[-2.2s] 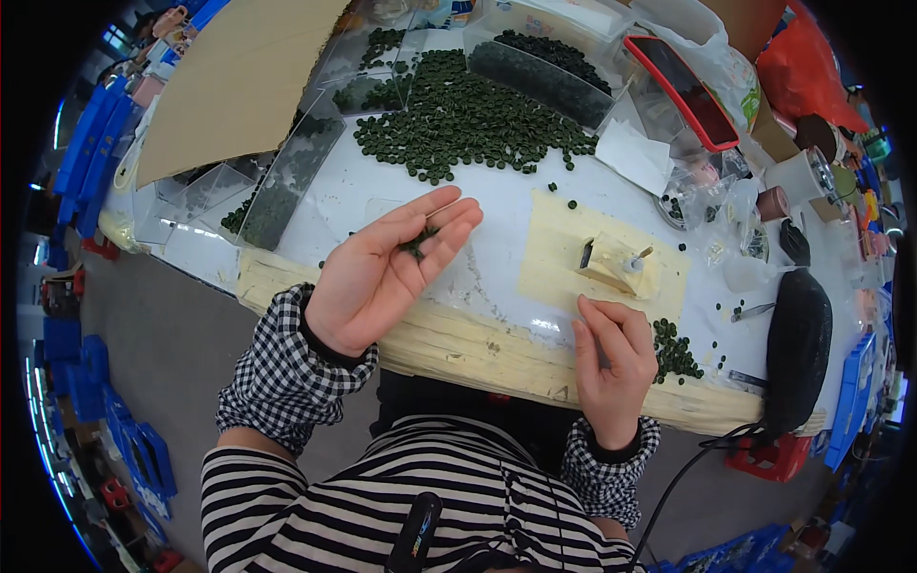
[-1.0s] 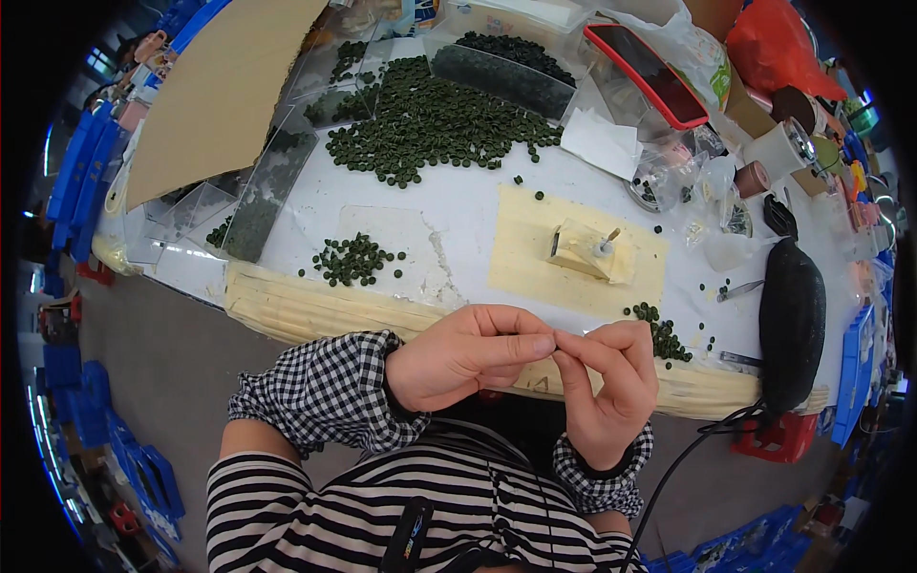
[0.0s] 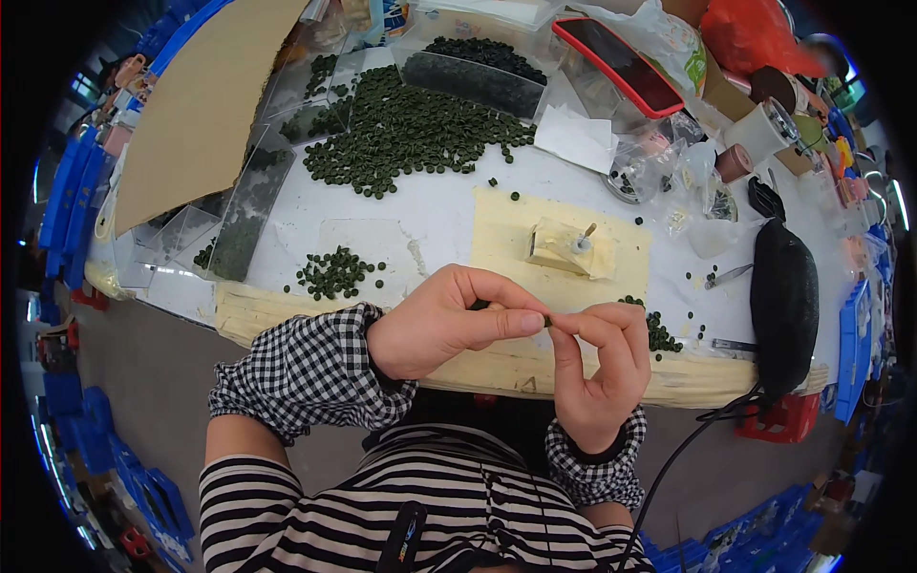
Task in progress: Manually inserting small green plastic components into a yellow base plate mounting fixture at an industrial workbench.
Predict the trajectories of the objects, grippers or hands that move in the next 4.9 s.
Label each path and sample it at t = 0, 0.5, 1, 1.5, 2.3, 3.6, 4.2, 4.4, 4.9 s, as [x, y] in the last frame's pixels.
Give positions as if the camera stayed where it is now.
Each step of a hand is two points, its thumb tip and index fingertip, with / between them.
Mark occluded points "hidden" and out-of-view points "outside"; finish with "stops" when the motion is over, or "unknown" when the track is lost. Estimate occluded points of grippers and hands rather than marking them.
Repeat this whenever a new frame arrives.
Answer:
handful of small green plastic pieces: [479, 305] [468, 290] hidden hidden [475, 262] [460, 257] stops
small green plastic piece: [547, 321] [538, 300] [546, 314] [550, 297] [555, 269] [533, 259] [537, 272] stops
left hand: [532, 322]/[545, 318] [526, 305]/[537, 294] [525, 326]/[544, 300] [515, 336]/[551, 316] [536, 282]/[547, 268] [524, 270]/[530, 260] [523, 283]/[530, 269] stops
right hand: [554, 328]/[564, 318] [547, 311]/[555, 300] [554, 312]/[558, 310] [558, 322]/[555, 325] [618, 272]/[625, 266] [616, 235]/[625, 225] [597, 241]/[584, 238] [594, 241]/[581, 238] [617, 225]/[626, 224]

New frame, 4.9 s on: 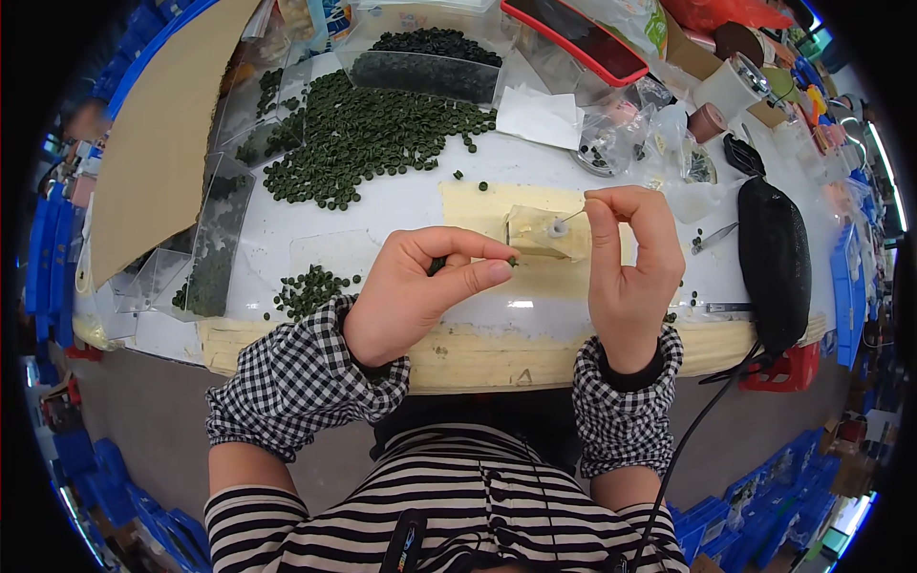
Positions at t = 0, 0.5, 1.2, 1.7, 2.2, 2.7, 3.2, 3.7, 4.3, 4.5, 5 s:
small green plastic piece: [513, 262] [510, 264] [510, 266] [517, 275] [518, 273] [515, 269] [516, 273] [515, 283] stops
small green plastic cap: hidden hidden [569, 280] [538, 274] [526, 274] [522, 271] [523, 273] [519, 284] stops
left hand: [503, 276]/[511, 262] [502, 277]/[509, 263] [502, 278]/[508, 265] [504, 284]/[511, 270] [500, 290]/[505, 274] [494, 283]/[500, 270] [497, 291]/[501, 273] [499, 301]/[506, 279] [494, 294]/[508, 267] stops
right hand: [593, 203]/[602, 201] [635, 276]/[643, 270] [569, 288]/[572, 268] [543, 288]/[538, 263] [525, 293]/[531, 273] [524, 297]/[524, 273] [522, 303]/[522, 276] [521, 308]/[522, 282] [523, 307]/[523, 274] [520, 310]/[520, 274] unknown

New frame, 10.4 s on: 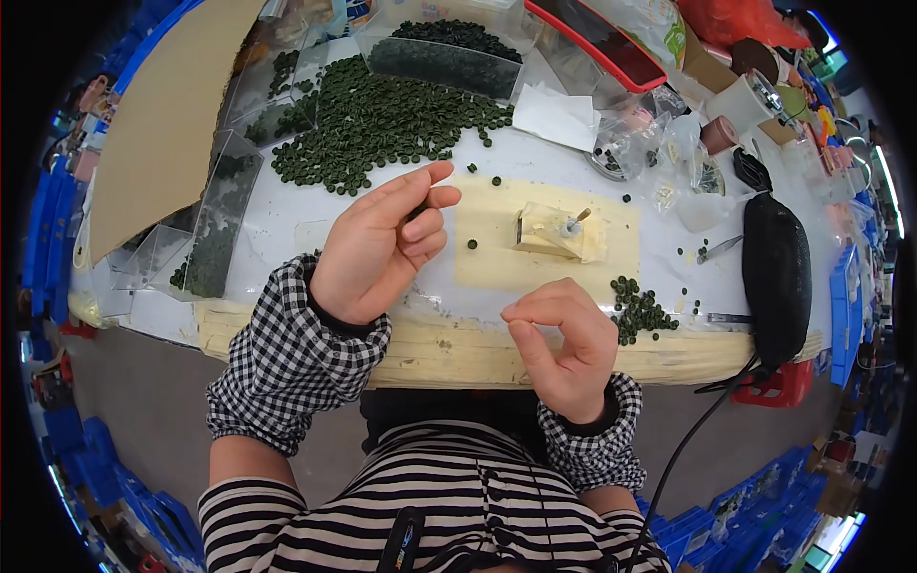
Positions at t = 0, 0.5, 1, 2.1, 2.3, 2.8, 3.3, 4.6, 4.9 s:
handful of small green plastic pieces: [417, 212] hidden hidden hidden hidden hidden [481, 250] [476, 253] [471, 249]
glue applicator pin with tan handle: [582, 216] [582, 216] [582, 216] [582, 216] [582, 216] [586, 215] [604, 245] [597, 216] [581, 213]
left hand: [421, 173]/[447, 171] [422, 186]/[454, 202] [410, 185]/[441, 198] [467, 236]/[489, 239] [499, 234]/[527, 236] [492, 230]/[517, 235] [503, 251]/[527, 239] [503, 259]/[520, 244] [495, 252]/[512, 241]
right hand: [516, 319]/[518, 313] outside outside [538, 388]/[524, 382] [608, 288]/[610, 269] [589, 227]/[597, 210] [610, 245]/[620, 236] [606, 215]/[616, 213] [632, 242]/[645, 221]

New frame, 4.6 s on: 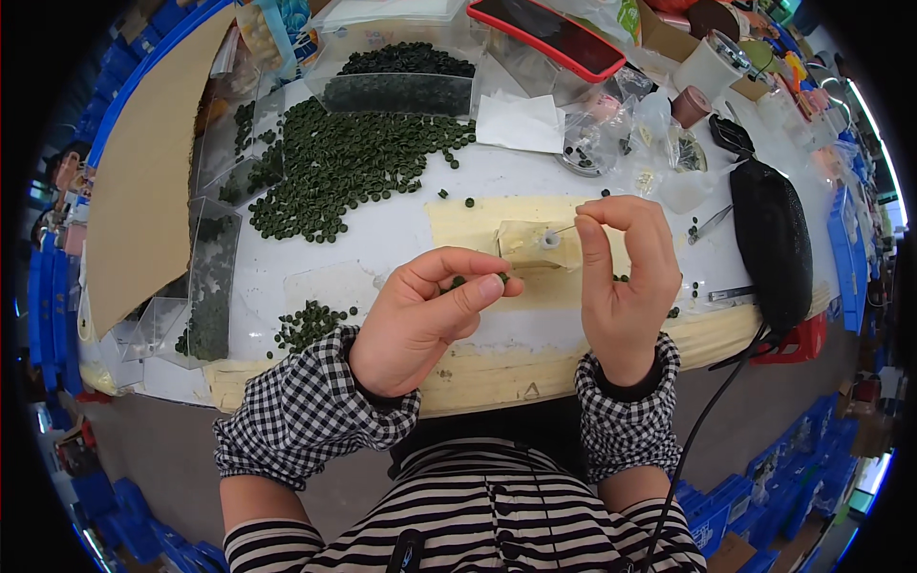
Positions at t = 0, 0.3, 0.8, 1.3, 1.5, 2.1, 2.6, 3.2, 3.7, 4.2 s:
handful of small green plastic pieces: [457, 282] [452, 278] [452, 278] [454, 287] [453, 290] [449, 294] [446, 293] [440, 290] [430, 289] hidden
left hand: [485, 284]/[500, 265] [476, 278]/[492, 263] [480, 277]/[494, 260] [489, 290]/[499, 272] [494, 296]/[502, 275] [500, 305]/[502, 284] [500, 305]/[500, 282] [499, 301]/[502, 280] [495, 303]/[499, 278] [490, 306]/[499, 277]
right hand: [582, 220]/[592, 217] [614, 242]/[624, 217] [617, 290]/[620, 281] [595, 297]/[603, 291] [557, 298]/[560, 278] [526, 298]/[524, 281] [525, 300]/[527, 285] [523, 315]/[519, 285] stops

